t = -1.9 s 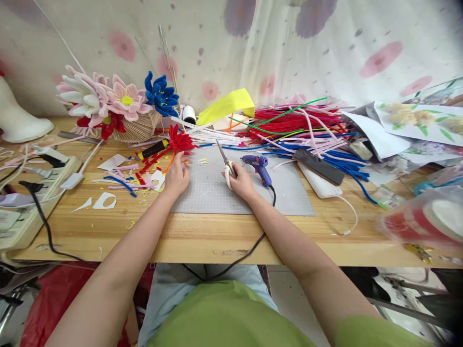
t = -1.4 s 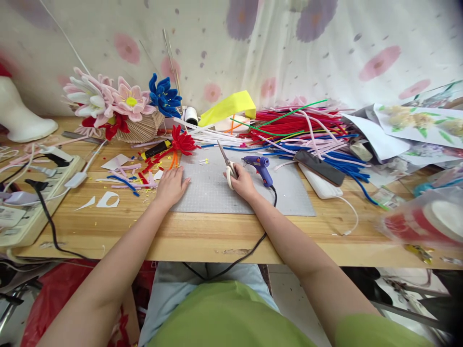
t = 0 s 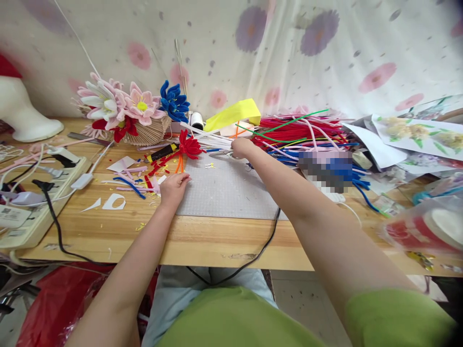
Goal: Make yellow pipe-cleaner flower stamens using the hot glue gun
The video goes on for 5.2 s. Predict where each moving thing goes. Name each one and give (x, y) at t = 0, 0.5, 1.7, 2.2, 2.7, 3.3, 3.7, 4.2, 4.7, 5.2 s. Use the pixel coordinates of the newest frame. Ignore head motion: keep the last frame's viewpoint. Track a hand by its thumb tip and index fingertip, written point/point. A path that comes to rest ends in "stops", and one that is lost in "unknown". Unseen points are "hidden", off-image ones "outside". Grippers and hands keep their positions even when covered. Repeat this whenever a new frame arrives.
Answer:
spool of white thread: (197, 121) (197, 121) (197, 121) (194, 118) (196, 136) (198, 173) (182, 175) (170, 176) (142, 178) (107, 164)
length of white thread: hidden hidden hidden hidden hidden hidden hidden (199, 176) (205, 163) (210, 190)
left hand: (188, 177)/(188, 177) (181, 174)/(180, 184) (195, 157)/(188, 141) (175, 161)/(173, 151) (181, 158)/(177, 150) (208, 178)/(206, 171) (192, 180)/(190, 176) (180, 179)/(176, 175) (144, 184)/(152, 174) (101, 158)/(122, 159)
right hand: (235, 156)/(234, 151) (234, 153)/(232, 150) (212, 135)/(213, 137) (188, 121)/(199, 120) unknown

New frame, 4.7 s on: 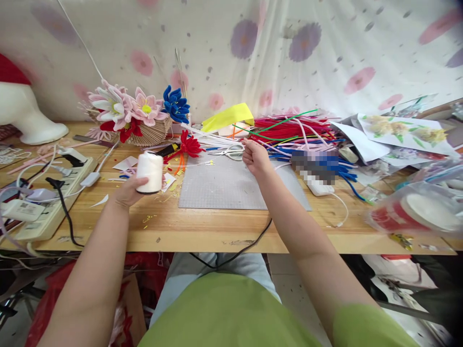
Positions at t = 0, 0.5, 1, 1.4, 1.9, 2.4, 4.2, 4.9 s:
white-handled scissors: (228, 152) (228, 152) (225, 152) (225, 152) (223, 146) (203, 158) (234, 145) (234, 145)
spool of white thread: (150, 173) (118, 161) (153, 155) (156, 160) (161, 161) (164, 161) (191, 148) (201, 129)
length of white thread: (206, 159) (211, 185) (219, 183) stops
left hand: (152, 178)/(158, 170) (113, 155)/(131, 157) (153, 154)/(160, 150) (156, 159)/(167, 157) (162, 161)/(172, 159) (166, 161)/(176, 158) (191, 144)/(191, 145) (187, 164)/(180, 160)
right hand: (242, 138)/(245, 145) (234, 185)/(233, 184) (232, 151)/(230, 149) (231, 151)/(230, 150) (228, 150)/(227, 139) (209, 162)/(211, 154) (193, 159)/(190, 155) (210, 142)/(210, 144)

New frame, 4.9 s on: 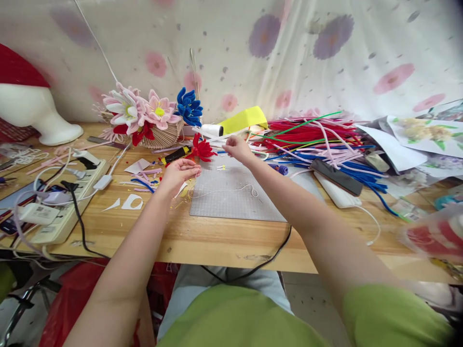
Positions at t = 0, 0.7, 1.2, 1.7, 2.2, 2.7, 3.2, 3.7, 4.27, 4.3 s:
left hand: (201, 171)/(193, 165) (188, 188)/(183, 170) (222, 187)/(212, 180) (227, 190)/(216, 181) (233, 192)/(220, 181) (227, 190)/(211, 176) (230, 195)/(217, 176) (230, 192)/(213, 172) (232, 198)/(216, 170) (232, 198)/(216, 170)
right hand: (224, 146)/(224, 148) (256, 191)/(251, 184) (237, 187)/(241, 179) (233, 193)/(235, 181) (232, 188)/(238, 175) (236, 186)/(238, 175) (230, 192)/(227, 184) (232, 191)/(234, 192) (228, 193)/(231, 193) (228, 193)/(231, 194)

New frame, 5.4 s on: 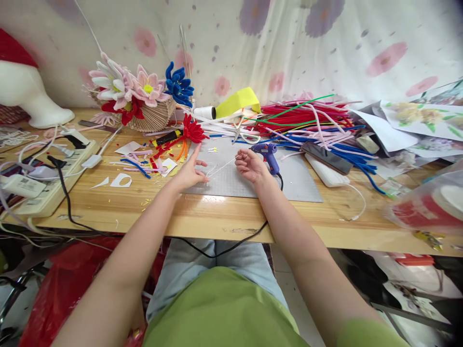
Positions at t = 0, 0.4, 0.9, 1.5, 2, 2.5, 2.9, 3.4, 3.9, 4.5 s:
length of white thread: (220, 168) (212, 163) (214, 167) (213, 164) (213, 163) (210, 162) (209, 162) (212, 164) (211, 164) (216, 166)
left hand: (210, 181)/(200, 144) (178, 179)/(190, 147) (183, 191)/(198, 171) (184, 183)/(192, 176) (183, 183)/(189, 178) (180, 182)/(185, 178) (180, 180)/(179, 180) (193, 163)/(198, 163) (210, 164)/(213, 163) (214, 166)/(216, 168)
right hand: (239, 150)/(242, 153) (243, 147)/(241, 150) (242, 145)/(240, 148) (243, 145)/(243, 146) (244, 144)/(243, 146) (244, 144)/(245, 146) (244, 146)/(243, 146) (242, 143)/(234, 147) (215, 164)/(207, 158) (215, 163)/(212, 155)

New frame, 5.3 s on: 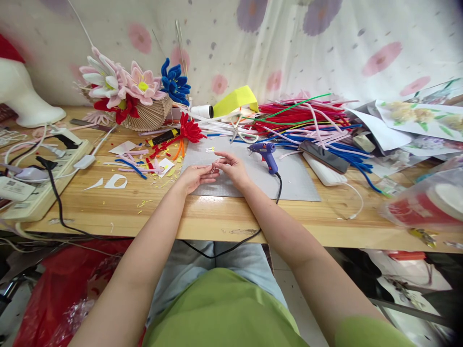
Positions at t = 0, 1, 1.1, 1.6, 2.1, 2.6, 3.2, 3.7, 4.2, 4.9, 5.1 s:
length of white thread: (214, 167) (215, 167) (215, 167) (218, 166) (218, 167) (219, 166) (218, 167) (217, 167) (221, 165) stops
left hand: (213, 167)/(217, 168) (215, 165)/(215, 165) (216, 167)/(217, 168) (214, 167)/(218, 168) (218, 172)/(219, 174) (219, 167)/(221, 169) (219, 165)/(222, 169) (216, 166)/(221, 164) (218, 167)/(222, 166) (219, 174)/(218, 176) (215, 176)/(215, 177)
right hand: (213, 164)/(213, 154) (213, 160)/(219, 150) (212, 162)/(218, 149) (220, 157)/(226, 143) (218, 159)/(225, 142) (216, 160)/(220, 144) (215, 161)/(220, 144) (216, 161)/(218, 144) (218, 160)/(217, 145) (232, 152)/(235, 144) (234, 151)/(237, 145)

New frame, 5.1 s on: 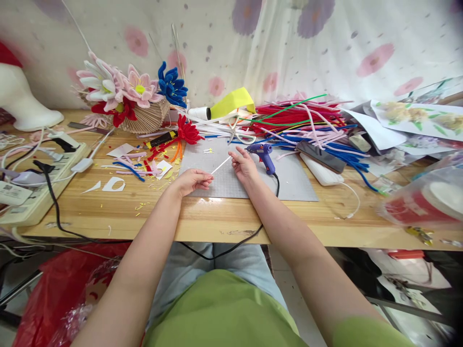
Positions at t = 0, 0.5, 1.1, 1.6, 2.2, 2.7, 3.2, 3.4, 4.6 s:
length of white thread: (221, 166) (218, 163) (212, 167) (209, 167) (212, 166) (216, 170) (215, 174) (214, 174) (219, 165)
left hand: (212, 178)/(213, 179) (213, 167)/(214, 169) (212, 166)/(216, 165) (208, 164)/(214, 161) (216, 165)/(216, 167) (216, 174)/(218, 173) (213, 171)/(217, 177) (214, 173)/(217, 178) (219, 172)/(216, 173)
right hand: (231, 152)/(235, 146) (220, 155)/(224, 144) (212, 163)/(211, 148) (209, 166)/(208, 151) (212, 162)/(216, 149) (214, 172)/(210, 153) (215, 171)/(215, 154) stops

